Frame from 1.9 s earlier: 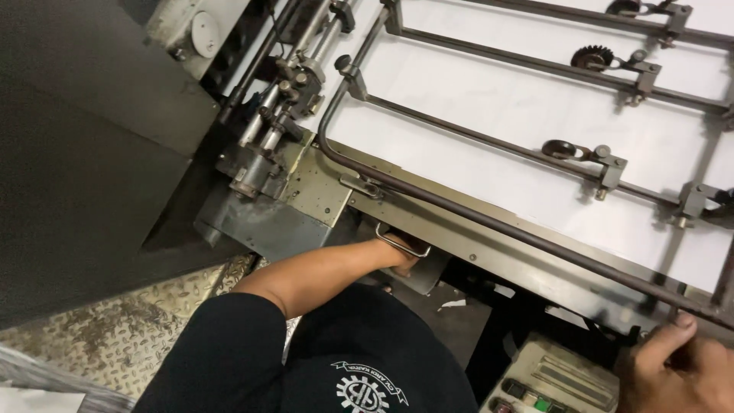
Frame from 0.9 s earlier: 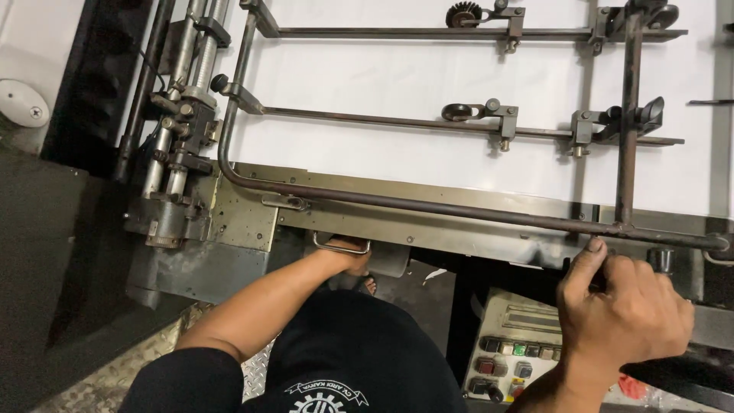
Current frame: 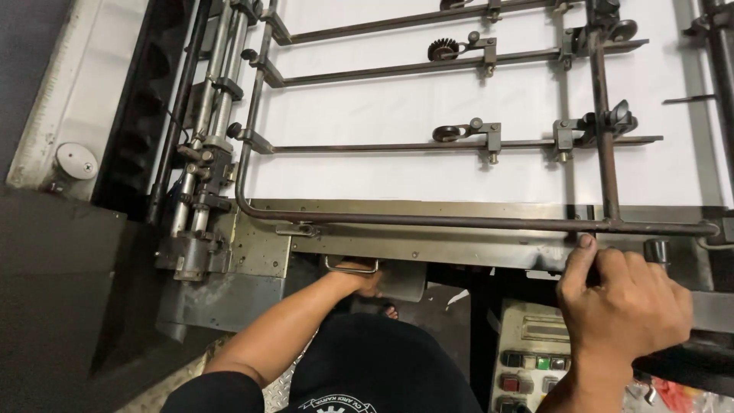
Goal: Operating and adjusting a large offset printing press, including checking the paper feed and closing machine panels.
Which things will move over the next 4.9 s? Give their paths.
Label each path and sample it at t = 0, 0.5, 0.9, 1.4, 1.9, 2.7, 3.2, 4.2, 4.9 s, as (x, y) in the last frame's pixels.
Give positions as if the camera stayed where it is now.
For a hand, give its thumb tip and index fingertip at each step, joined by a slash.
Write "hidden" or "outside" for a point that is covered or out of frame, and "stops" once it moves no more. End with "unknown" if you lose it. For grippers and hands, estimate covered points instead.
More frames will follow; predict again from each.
left hand: (377, 297)/(373, 273) (379, 295)/(373, 273) (386, 299)/(386, 270) (388, 298)/(394, 263) (385, 301)/(391, 268) (388, 295)/(380, 267) (392, 300)/(401, 268) (386, 302)/(387, 277) (385, 305)/(389, 271)
right hand: (602, 260)/(600, 286) (613, 242)/(612, 278) (630, 246)/(632, 282) (638, 255)/(637, 288) (633, 255)/(637, 293) (647, 267)/(646, 299) (649, 269)/(650, 305) (625, 259)/(626, 296) (614, 255)/(617, 290)

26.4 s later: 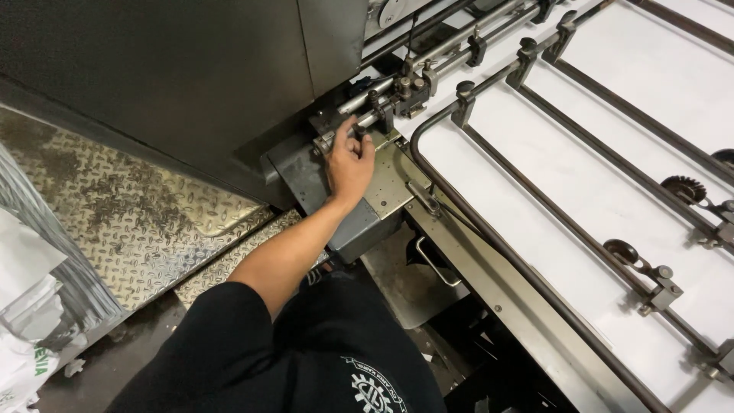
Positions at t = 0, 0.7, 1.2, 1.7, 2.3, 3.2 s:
left hand: (368, 136)/(356, 120) (376, 135)/(368, 126) (401, 151)/(389, 157) (395, 178)/(380, 181) (395, 175)/(378, 181) (395, 183)/(381, 181)

